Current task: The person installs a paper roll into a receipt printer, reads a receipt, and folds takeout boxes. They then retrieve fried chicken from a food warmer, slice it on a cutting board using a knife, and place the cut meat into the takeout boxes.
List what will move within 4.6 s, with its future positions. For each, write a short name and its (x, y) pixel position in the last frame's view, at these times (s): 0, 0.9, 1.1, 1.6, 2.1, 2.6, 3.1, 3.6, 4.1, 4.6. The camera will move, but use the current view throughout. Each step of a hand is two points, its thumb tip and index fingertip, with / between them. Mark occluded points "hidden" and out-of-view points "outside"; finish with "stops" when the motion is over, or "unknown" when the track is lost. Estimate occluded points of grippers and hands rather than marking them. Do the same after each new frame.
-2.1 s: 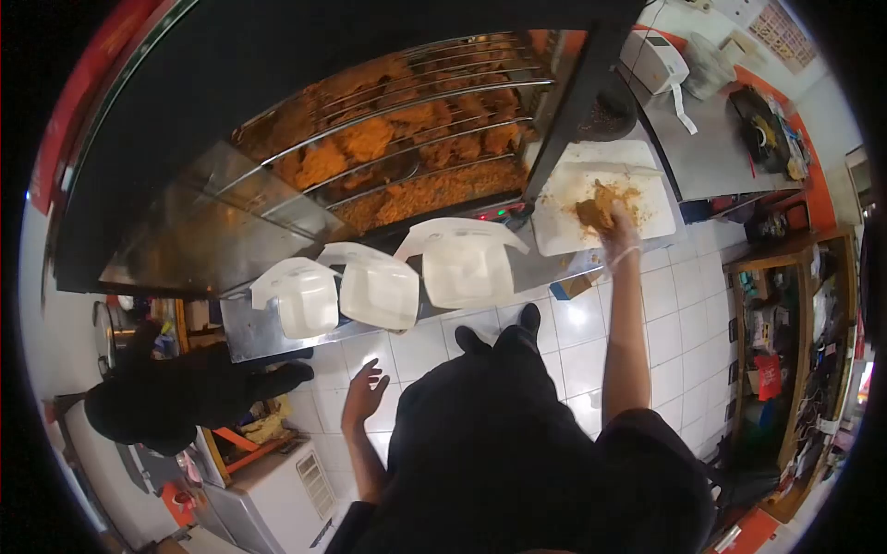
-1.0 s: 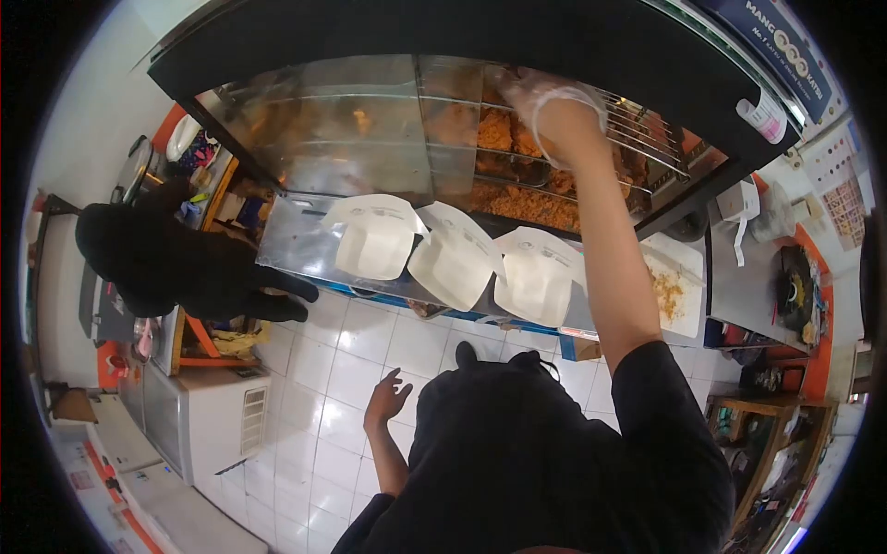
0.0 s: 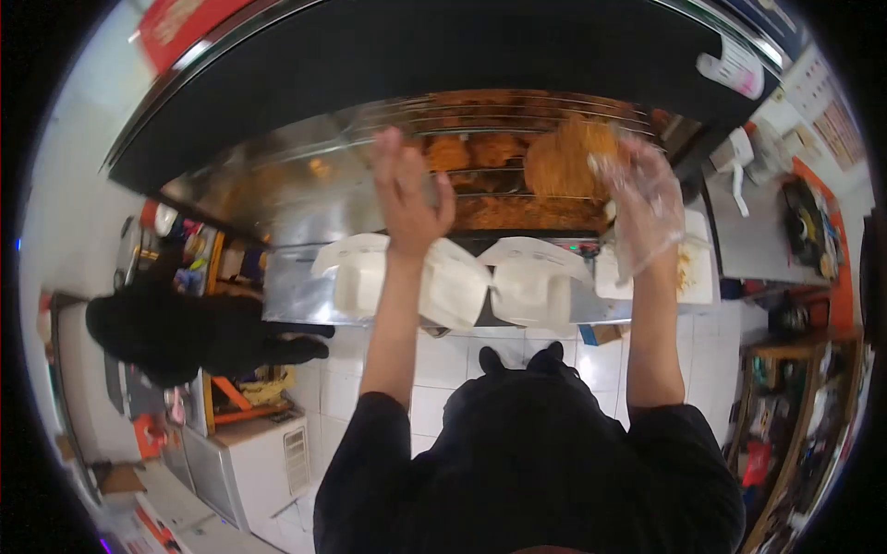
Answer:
breaded fried chicken cutlet: (568, 161) (677, 270) (662, 260) (668, 265) stops
long kitchen knife: (672, 232) (672, 232) (672, 232) (672, 232) (691, 249) (685, 263) (682, 268) (680, 269) (687, 268) (678, 273)
sliding glass warmer door: (346, 173) (545, 161) (572, 179) stops
left hand: (442, 172)/(413, 143) (679, 226)/(698, 184) (678, 213)/(679, 177) (679, 310)/(674, 286) (680, 273)/(672, 258) (680, 236)/(674, 236) (675, 241)/(668, 241) (671, 244)/(664, 242) (674, 244)/(669, 244) (668, 246)/(657, 237)
right hand: (613, 165)/(625, 138) (692, 261)/(693, 260) (675, 260)/(674, 251) (699, 245)/(698, 232) (707, 274)/(705, 275) (696, 286)/(693, 294) (693, 290)/(692, 297) (691, 289)/(688, 299) (697, 298)/(692, 294) (684, 304)/(680, 305)

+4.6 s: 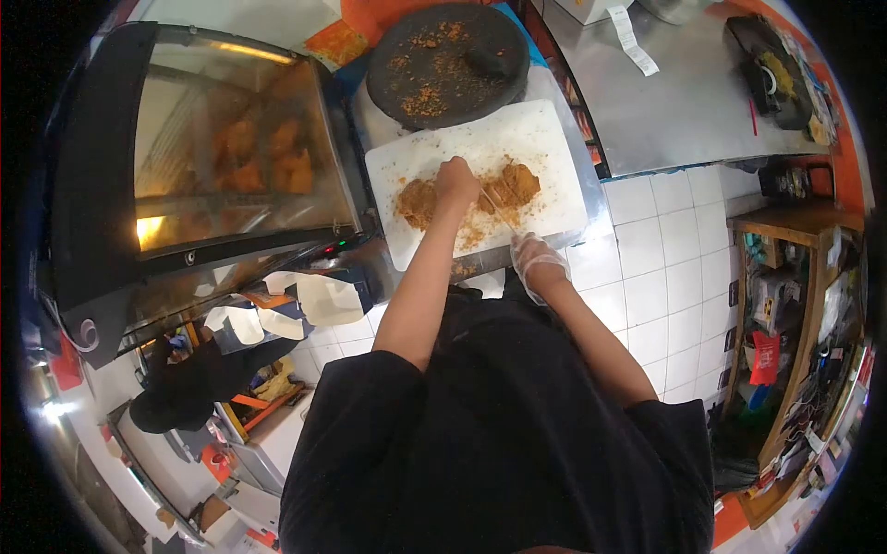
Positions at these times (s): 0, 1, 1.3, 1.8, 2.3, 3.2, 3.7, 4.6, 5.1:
long kitchen knife: (500, 215) (523, 197) (539, 197) (533, 199) (536, 208) (530, 153) stops
left hand: (477, 182)/(460, 175) (511, 167)/(502, 165) (526, 162)/(514, 161) (519, 168)/(511, 164) (518, 170)/(509, 168) (447, 297)/(445, 282) (421, 304)/(420, 291) (346, 314)/(327, 317) (343, 312)/(320, 309)
right hand: (522, 251)/(524, 249) (544, 238)/(546, 239) (551, 230)/(553, 232) (544, 231)/(547, 237) (549, 235)/(554, 242) (530, 189)/(527, 169) (525, 201)/(516, 175) (470, 215)/(488, 175) (471, 209)/(467, 191)

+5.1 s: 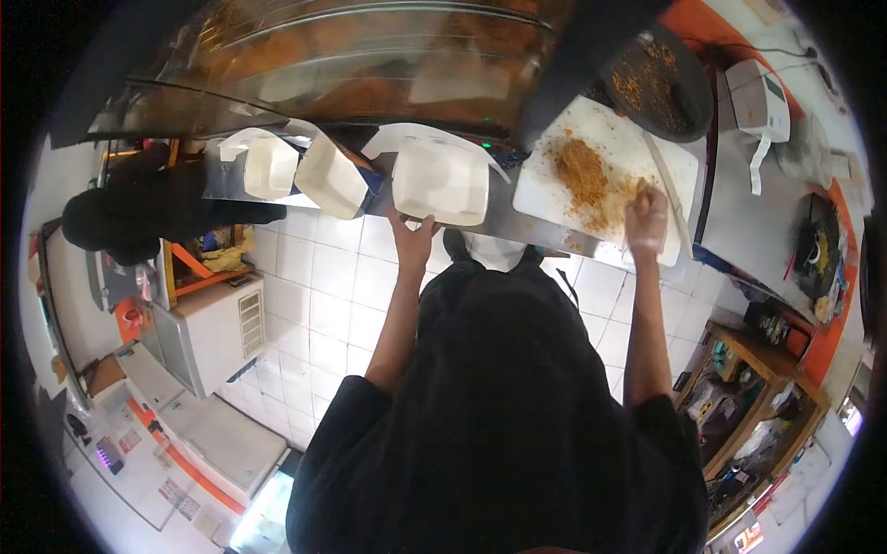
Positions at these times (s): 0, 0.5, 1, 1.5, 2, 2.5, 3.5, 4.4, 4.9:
breaded fried chicken cutlet: (642, 198) (456, 177) (469, 186) stops
breaded fried chicken cutlet: (581, 170) (581, 170) (579, 164) (612, 160) (625, 196) stops
long kitchen knife: (668, 187) (668, 187) (668, 187) (668, 187) (668, 188) (666, 210) (633, 214) (617, 212) (614, 209)
left hand: (432, 217)/(396, 198) (425, 215)/(395, 194) (349, 223)/(339, 227) (407, 219)/(392, 218) (429, 226)/(418, 227) (642, 245)/(633, 203) (631, 173)/(622, 170) (635, 174)/(621, 165) (618, 166)/(604, 150)
right hand: (628, 202)/(638, 188) (454, 202)/(443, 180) (575, 179)/(590, 162) (617, 174)/(622, 163) (679, 234)/(681, 226) (680, 247)/(678, 251) (649, 246)/(650, 253) (626, 255)/(626, 254) (628, 243)/(627, 250)

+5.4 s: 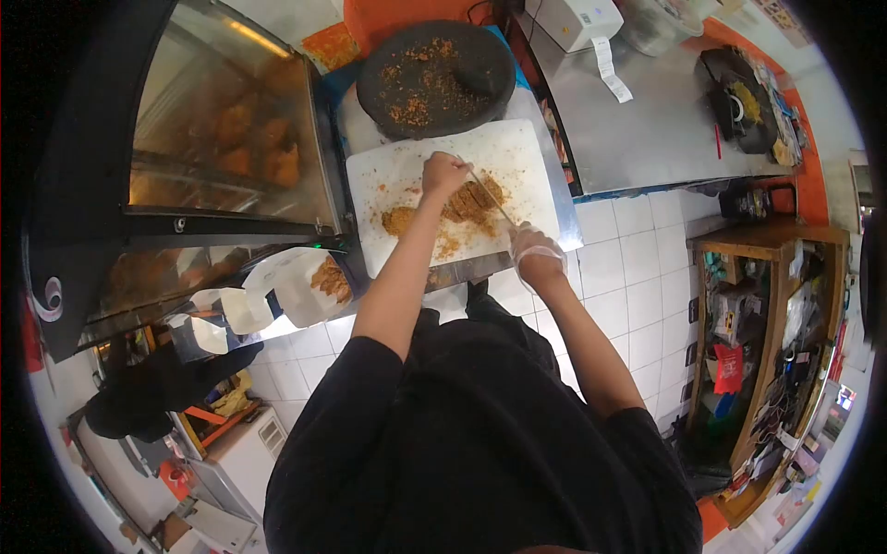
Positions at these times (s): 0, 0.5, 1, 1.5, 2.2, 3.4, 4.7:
breaded fried chicken cutlet: (473, 201) (473, 201) (473, 201) (473, 201) (466, 201) (236, 320) (262, 307)
long kitchen knife: (498, 206) (498, 213) (506, 215) (511, 210) (504, 164) stops
left hand: (472, 165)/(460, 172) (477, 174)/(466, 176) (492, 172)/(480, 174) (448, 242)/(447, 235) (394, 309)/(392, 298) (260, 332)/(255, 333) (337, 387)/(337, 378)
right hand: (513, 235)/(522, 242) (517, 239)/(523, 246) (516, 246)/(522, 250) (534, 246)/(534, 246) (446, 219)/(459, 188) (235, 346)/(218, 325) (375, 264)/(373, 239)

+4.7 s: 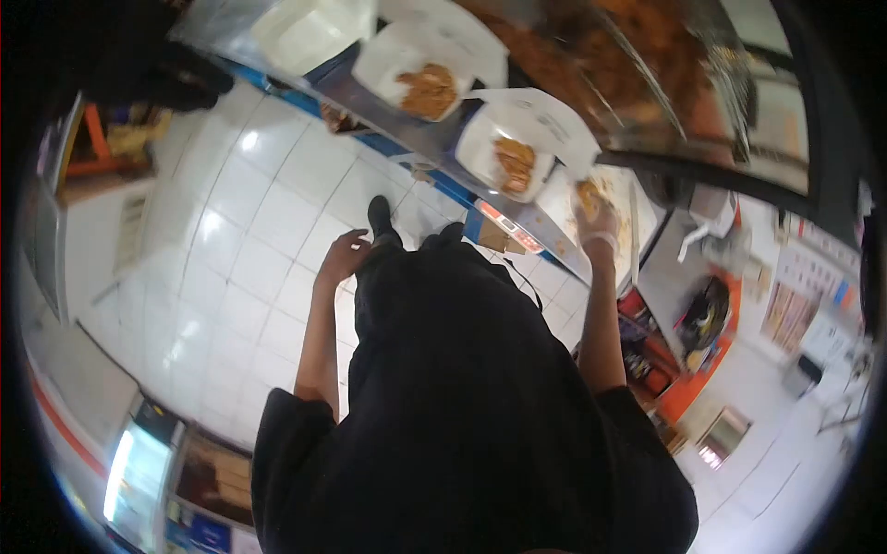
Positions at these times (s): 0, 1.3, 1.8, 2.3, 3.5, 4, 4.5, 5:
breaded fried chicken cutlet: (589, 198) (625, 233) stops
long kitchen knife: (633, 229) (611, 228) (596, 227) (600, 233) (581, 229) (607, 240) (593, 240) (597, 238)
left hand: (369, 244)/(366, 231) (623, 210)/(619, 204) (617, 204)/(612, 199) (622, 210)/(616, 204) (605, 209)/(597, 202) (635, 221)/(627, 213) (617, 219)/(612, 211) (626, 216)/(621, 209)
right hand: (578, 209)/(596, 196) (614, 270)/(609, 269) (600, 264)/(598, 263) (609, 268)/(606, 270) (591, 269)/(590, 269) (617, 274)/(612, 278) (604, 272)/(602, 276) (608, 269)/(606, 272)

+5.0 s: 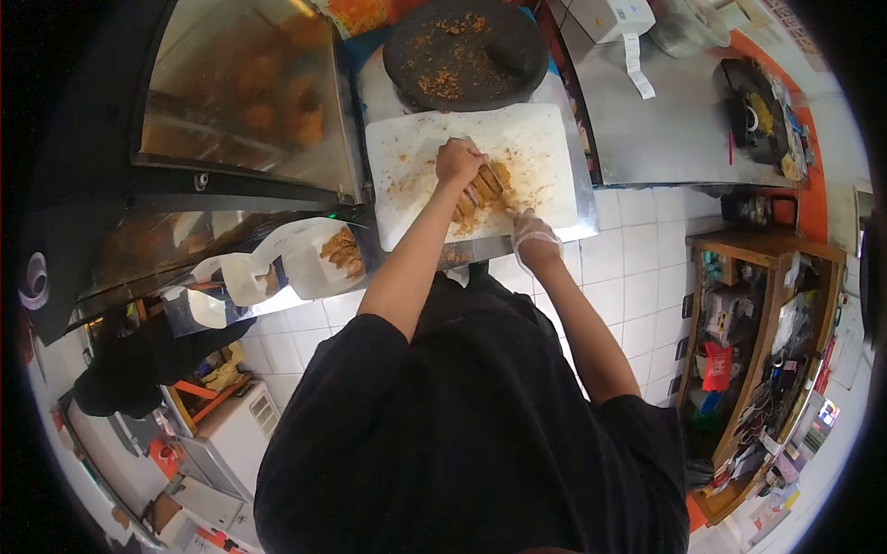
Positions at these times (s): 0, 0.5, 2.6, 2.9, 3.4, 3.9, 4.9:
breaded fried chicken cutlet: (481, 188) (481, 188) (203, 310) (209, 299) (223, 297) stops
long kitchen knife: (504, 195) (512, 203) (533, 170) stops
left hand: (488, 157)/(477, 158) (488, 168)/(472, 168) (227, 338)/(231, 334) (221, 318)/(224, 312) (273, 356)/(278, 360) (457, 294)/(465, 248) (442, 287)/(452, 260)
right hand: (519, 225)/(527, 226) (527, 240)/(535, 239) (207, 328)/(195, 319) (211, 322)/(204, 312) (322, 339)/(324, 332) (470, 226)/(489, 205) (549, 300)/(554, 290)

